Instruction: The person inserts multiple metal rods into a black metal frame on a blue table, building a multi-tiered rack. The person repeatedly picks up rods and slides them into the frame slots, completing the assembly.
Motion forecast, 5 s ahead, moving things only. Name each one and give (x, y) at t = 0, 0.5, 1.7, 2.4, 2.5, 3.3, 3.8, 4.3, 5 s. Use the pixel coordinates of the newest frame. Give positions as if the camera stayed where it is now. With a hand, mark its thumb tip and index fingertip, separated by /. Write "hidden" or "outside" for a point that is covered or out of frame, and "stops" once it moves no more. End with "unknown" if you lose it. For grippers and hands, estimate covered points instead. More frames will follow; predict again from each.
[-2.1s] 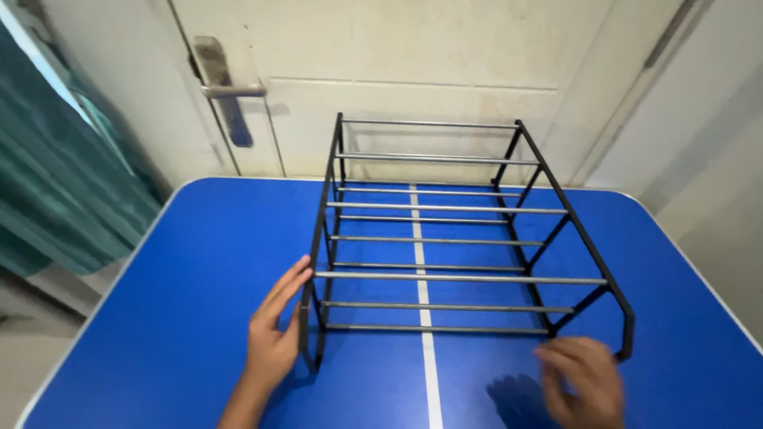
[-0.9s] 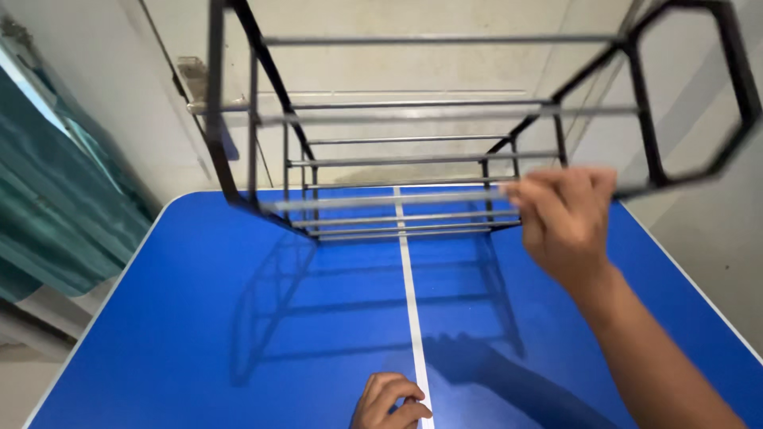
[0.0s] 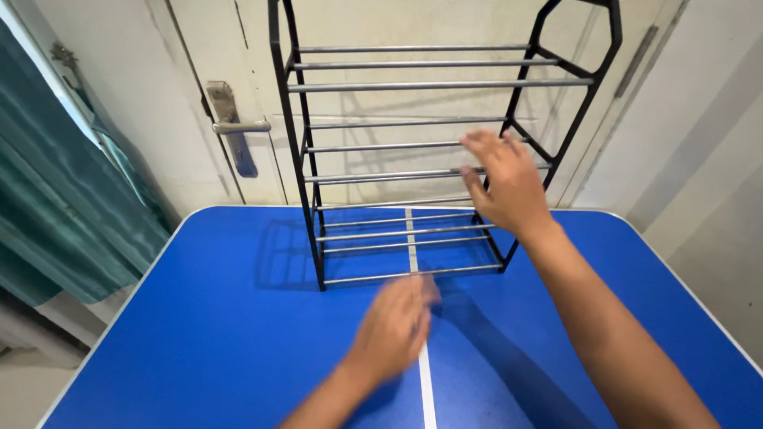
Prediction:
black metal-frame rack: (423, 161) (423, 161) (423, 161) (423, 161) (423, 161) (431, 191) (435, 224) stops
silver metal rod: (412, 48) (412, 48) (412, 48) (412, 48) (412, 48) (445, 95) (452, 230) (452, 261) (451, 241)
silver metal rod: (424, 64) (424, 64) (424, 64) (424, 64) (424, 64) (448, 171) (440, 271) (441, 286) (445, 288)
silver metal rod: (441, 86) (441, 86) (441, 86) (441, 86) (441, 86) (444, 241) (434, 309) (433, 307) (435, 302)
left hand: (425, 319)/(431, 299) (435, 216)/(404, 193) (405, 283)/(412, 255) (385, 272)/(393, 246) (377, 238)/(382, 208) (404, 252)/(421, 216) (396, 322)/(414, 298) (419, 339)/(429, 320) (347, 211)/(342, 185)
right hand: (467, 165)/(467, 134) (441, 150)/(443, 135) (440, 272)/(435, 244) (441, 268)/(436, 239) (446, 228)/(444, 194) (451, 249)/(445, 237) (465, 271)/(476, 246) (470, 273)/(468, 257) (346, 280)/(345, 262)

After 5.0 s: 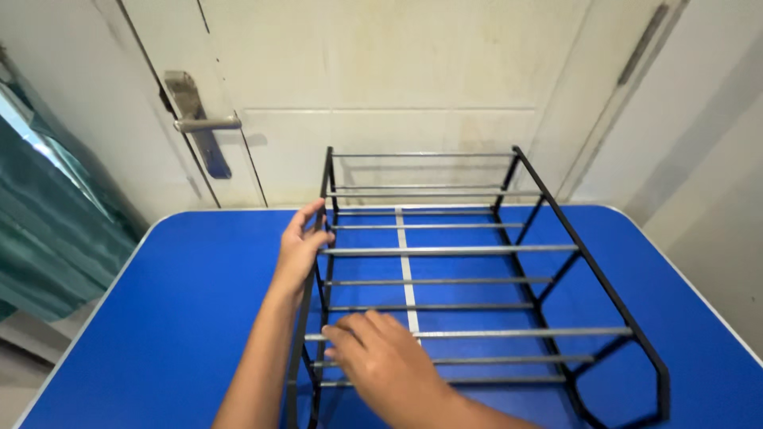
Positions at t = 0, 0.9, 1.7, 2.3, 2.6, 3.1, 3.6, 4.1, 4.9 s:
silver metal rod: (471, 334) (466, 348) (473, 344) (473, 343) (475, 347) (476, 340) (484, 326) (485, 338) (304, 150)
left hand: (329, 235)/(322, 202) (333, 245)/(333, 219) (333, 242)/(334, 217) (334, 235)/(335, 219) (322, 223)/(320, 215) (382, 371)/(393, 321) (385, 337)/(382, 322) (369, 328)/(364, 339) (241, 230)/(239, 216)
right hand: (329, 356)/(328, 333) (302, 358)/(327, 355) (330, 368)/(321, 345) (328, 360)/(306, 334) (343, 367)/(324, 328) (616, 274)/(646, 236) (607, 287)/(613, 256) (612, 290)/(610, 262) (513, 269)/(521, 233)

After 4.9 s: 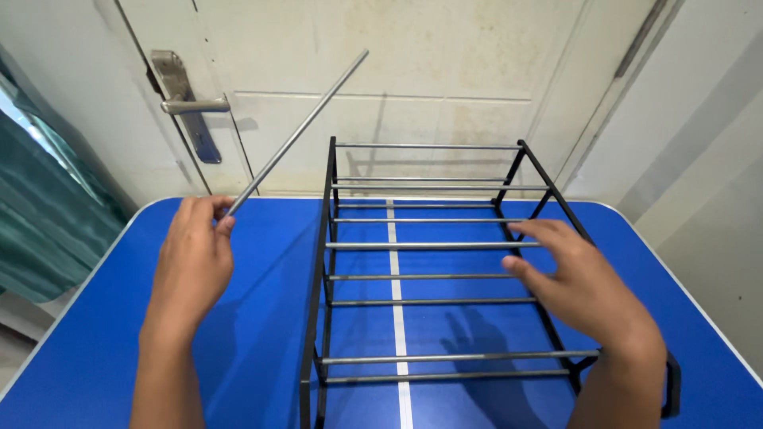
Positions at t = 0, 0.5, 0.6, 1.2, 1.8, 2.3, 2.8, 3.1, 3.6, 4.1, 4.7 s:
black metal-frame rack: (447, 268) (447, 268) (447, 268) (447, 268) (447, 268) (433, 261) (426, 265) (426, 266) (431, 271) (434, 269) (436, 264)
silver metal rod: (296, 137) (236, 263) (237, 276) (236, 291) (243, 289) stops
left hand: (228, 221)/(225, 205) (203, 312)/(201, 300) (206, 324)/(201, 313) (216, 327)/(208, 320) (285, 325)/(282, 309) (294, 363)/(306, 343) (315, 358)/(317, 349) (319, 359)/(319, 350) (342, 375)/(325, 364) (348, 367)/(340, 358) (333, 351)/(326, 349)
right hand: (508, 261)/(515, 226) (476, 279)/(484, 240) (472, 279)/(479, 239) (429, 318)/(428, 288) (359, 367)/(359, 359) (313, 381)/(330, 371) (317, 381)/(337, 375) (321, 381)/(335, 373) (364, 387)/(362, 341) (558, 268)/(580, 237) (580, 272)/(590, 255)

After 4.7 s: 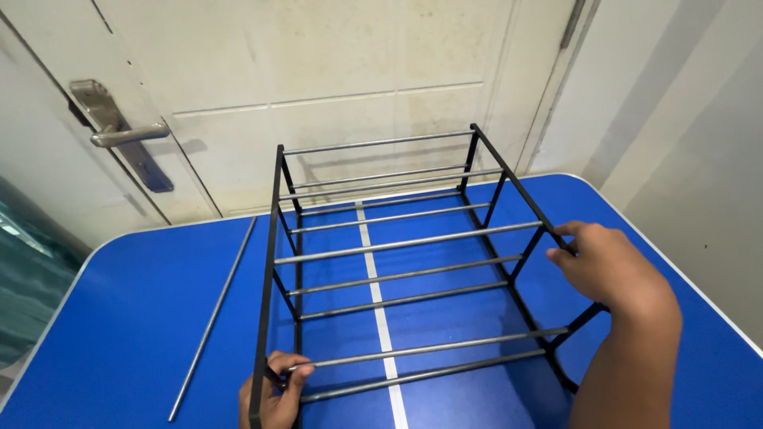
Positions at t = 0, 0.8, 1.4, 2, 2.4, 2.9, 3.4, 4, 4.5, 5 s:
silver metal rod: (427, 349) (417, 316) (438, 293) (529, 239) (503, 230) (458, 267) (412, 309) outside (298, 308) (166, 341)
left hand: (312, 365)/(305, 363) (286, 351)/(300, 365) (280, 353)/(293, 373) (262, 395)/(276, 355) (167, 294)/(186, 311) (346, 314)/(314, 245) (317, 285)/(302, 267) (284, 315)/(332, 310) (316, 296)/(308, 273) (253, 279)/(245, 260)
right hand: (551, 253)/(560, 234) (524, 233)/(531, 231) (516, 243)/(507, 251) (575, 197)/(544, 226) (509, 204)/(485, 219) (458, 244)/(438, 249) (407, 311)/(396, 291) (385, 316)/(378, 279) (409, 275)/(411, 258) (399, 310)/(388, 312)

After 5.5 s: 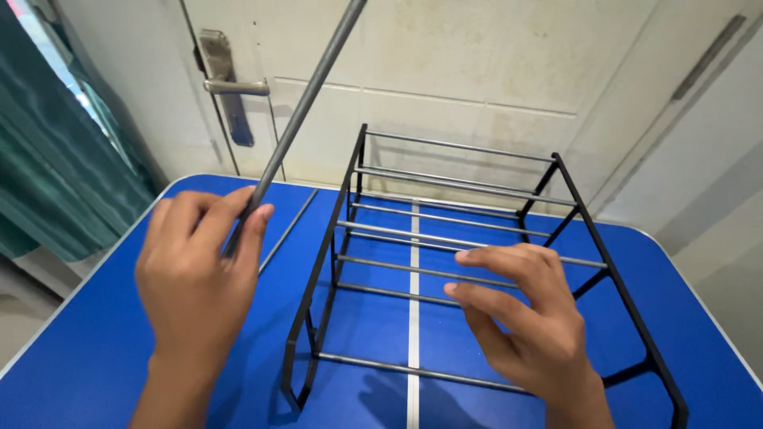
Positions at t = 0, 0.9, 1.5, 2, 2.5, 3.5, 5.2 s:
silver metal rod: (267, 261) (267, 261) (273, 259) (242, 284) (240, 303) stops
silver metal rod: (298, 119) (271, 266) (279, 261) (247, 286) (245, 305) stops
silver metal rod: (451, 378) (451, 378) (451, 378) (451, 378) (451, 378) (440, 373) (445, 358)
left hand: (262, 214)/(246, 200) (268, 258)/(259, 257) (281, 262)/(275, 257) (247, 288)/(242, 282) (281, 281)/(275, 267) (316, 325)/(321, 324) outside/(383, 423)
right hand: (458, 296)/(455, 286) (439, 289)/(434, 279) (428, 300)/(423, 291) (415, 305)/(406, 292) (355, 351)/(356, 336) (321, 365)/(336, 364) unknown

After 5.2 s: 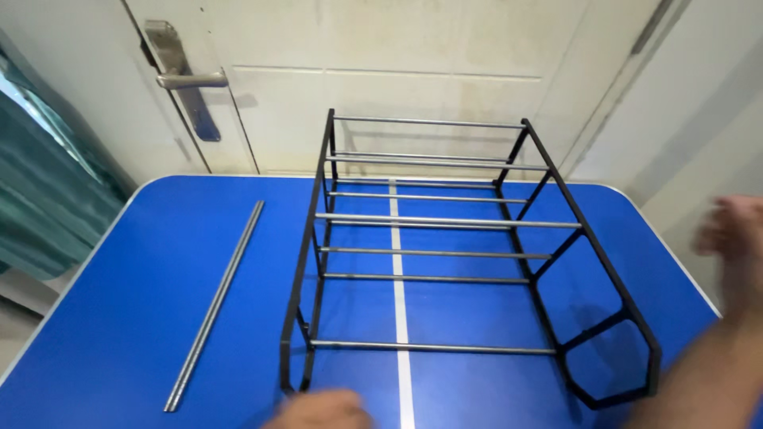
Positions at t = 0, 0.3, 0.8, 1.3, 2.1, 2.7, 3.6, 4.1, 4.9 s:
black metal-frame rack: (439, 241) (437, 248) (427, 241) (423, 237) (421, 236) (432, 234) stops
silver metal rod: (434, 348) (441, 357) (430, 344) (418, 340) (475, 340) (307, 243) (497, 284) (520, 281) (586, 289)
left hand: outside/(377, 420) (465, 387)/(468, 361) (448, 350)/(453, 346) (439, 341)/(437, 340) (451, 332)/(468, 318) (356, 245)/(349, 238) (486, 276)/(494, 278) (503, 281)/(508, 297) (536, 340)/(533, 320)

